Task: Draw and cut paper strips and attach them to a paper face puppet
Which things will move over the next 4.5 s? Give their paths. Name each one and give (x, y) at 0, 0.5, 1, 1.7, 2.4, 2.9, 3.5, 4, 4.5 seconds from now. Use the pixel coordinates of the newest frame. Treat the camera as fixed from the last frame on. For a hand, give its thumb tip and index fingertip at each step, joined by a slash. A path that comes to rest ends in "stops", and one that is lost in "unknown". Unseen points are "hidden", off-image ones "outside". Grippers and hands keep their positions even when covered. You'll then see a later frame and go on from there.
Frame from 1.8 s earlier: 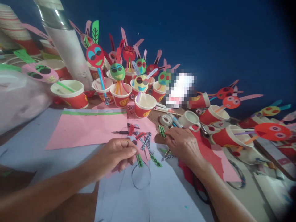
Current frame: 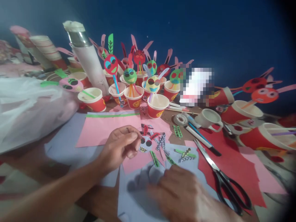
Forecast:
green paper strip with black leaf pattern: (170, 160) (170, 160) (170, 160) (170, 160) (170, 162) (166, 155) (159, 148) (164, 160) (151, 130)
plain green paper strip: (185, 154) (185, 154) (192, 156) (200, 159) (196, 145) stops
left hand: (138, 134)/(139, 140) (136, 135)/(141, 149) (159, 139)/(153, 155) (155, 138)/(151, 151) (154, 138)/(152, 149) (162, 159)/(159, 163) (160, 154)/(154, 157) (162, 158)/(162, 162) (153, 138)/(147, 142)
right hand: (160, 192)/(153, 193) (136, 216)/(133, 215) (186, 151)/(183, 156) (183, 144)/(184, 147) (180, 162)/(180, 168) (166, 158)/(172, 162) (164, 156)/(167, 161) (172, 161)/(172, 166) (167, 149)/(164, 151)

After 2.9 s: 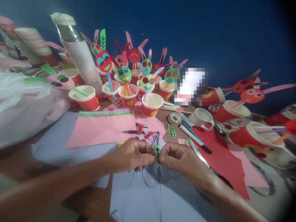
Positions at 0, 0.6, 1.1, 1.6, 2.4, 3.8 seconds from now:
green paper strip with black leaf pattern: (158, 154) (152, 147) (156, 159) (144, 129) (152, 144) (157, 151)
left hand: (154, 158)/(151, 162) (152, 153)/(147, 157) (154, 157)/(154, 161) (145, 137)/(140, 142) (153, 149)/(148, 156) (147, 155)/(148, 154)
right hand: (157, 157)/(164, 161) (156, 155)/(159, 160) (164, 159)/(164, 165) (160, 148)/(156, 150) (155, 147)/(153, 150) (160, 151)/(164, 158)

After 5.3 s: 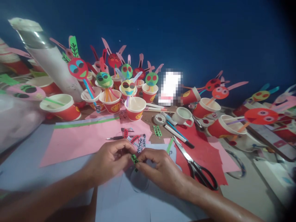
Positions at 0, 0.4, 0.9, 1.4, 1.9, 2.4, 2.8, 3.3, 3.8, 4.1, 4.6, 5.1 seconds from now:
green paper strip with black leaf pattern: (135, 160) (138, 149) (136, 150) (136, 155) (141, 153) (138, 153) (136, 153) (134, 147) (134, 147) (134, 148) stops
left hand: (131, 156)/(134, 157) (139, 150)/(137, 153) (138, 152)/(135, 156) (135, 152)/(132, 157) (132, 160)/(139, 156) (137, 161)/(133, 165) (135, 159)/(130, 163) (133, 153)/(127, 159) (134, 153)/(127, 159) (134, 154)/(128, 159) (134, 154)/(128, 158) (135, 154)/(130, 158)
right hand: (139, 165)/(138, 171) (142, 155)/(142, 161) (140, 160)/(138, 164) (139, 154)/(143, 162) (142, 150)/(146, 161) (140, 156)/(143, 163) (143, 152)/(143, 160) (161, 134)/(158, 136) (159, 137)/(155, 137) (158, 136)/(154, 137) (156, 132)/(153, 130) (143, 149)/(141, 152)

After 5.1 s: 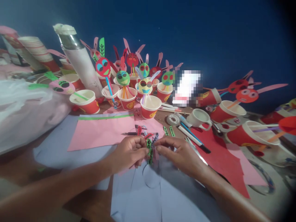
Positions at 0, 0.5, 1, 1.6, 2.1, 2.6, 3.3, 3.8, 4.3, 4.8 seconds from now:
green paper strip with black leaf pattern: (149, 146) (166, 133) (167, 133) (166, 136) (162, 146) (160, 150) (158, 151) (156, 152) (155, 154) (154, 154)
green paper strip with black leaf pattern: (151, 158) (151, 158) (151, 158) (151, 155) (151, 153) (153, 154) (150, 147) (150, 151) stops
left hand: (150, 150)/(145, 153) (144, 138)/(143, 144) (149, 160)/(142, 161) (148, 156)/(146, 158) (150, 155)/(149, 146) (148, 155)/(147, 156) (153, 148)/(150, 155) (153, 156)/(154, 155) (152, 159)/(156, 150) (152, 160)/(155, 146)
right hand: (158, 146)/(155, 148) (171, 132)/(171, 137) (169, 132)/(172, 137) (166, 138)/(168, 142) (163, 144)/(165, 147) (160, 148)/(163, 151) (158, 147)/(161, 153) (157, 149)/(161, 155) (156, 150)/(160, 156) (155, 150)/(158, 157)

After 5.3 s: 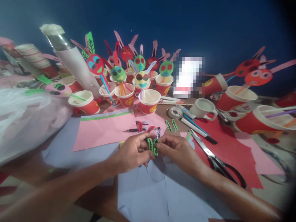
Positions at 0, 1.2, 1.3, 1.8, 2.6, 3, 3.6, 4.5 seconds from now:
left hand: (154, 154)/(156, 138) (154, 154)/(156, 138) (154, 153)/(156, 138) (157, 153)/(157, 138) (155, 154)/(156, 136) (155, 157)/(157, 137) (157, 157)/(159, 140) (153, 147)/(150, 153)
right hand: (157, 145)/(160, 152) (156, 145)/(159, 152) (156, 144)/(159, 152) (158, 142)/(160, 149) (155, 145)/(156, 151) (155, 148)/(156, 152) (157, 145)/(157, 148) (161, 136)/(161, 146)

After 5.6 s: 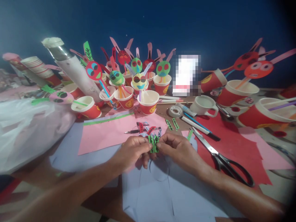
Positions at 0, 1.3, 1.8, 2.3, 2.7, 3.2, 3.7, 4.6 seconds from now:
green paper strip with black leaf pattern: (156, 144) (156, 146) (156, 147) (153, 146) (154, 147) (190, 127) (191, 131) hidden
left hand: (153, 145)/(152, 155) (154, 151)/(154, 157) (153, 153)/(153, 157) (150, 152)/(151, 154) (153, 150)/(152, 155) (153, 148)/(153, 151) (150, 146)/(155, 149) (152, 146)/(157, 144)
right hand: (158, 145)/(161, 150) (159, 146)/(161, 151) (159, 147)/(161, 152) (159, 139)/(161, 149) (159, 146)/(161, 152) (197, 129)/(200, 134) (190, 123)/(190, 127) (177, 127)/(178, 132)

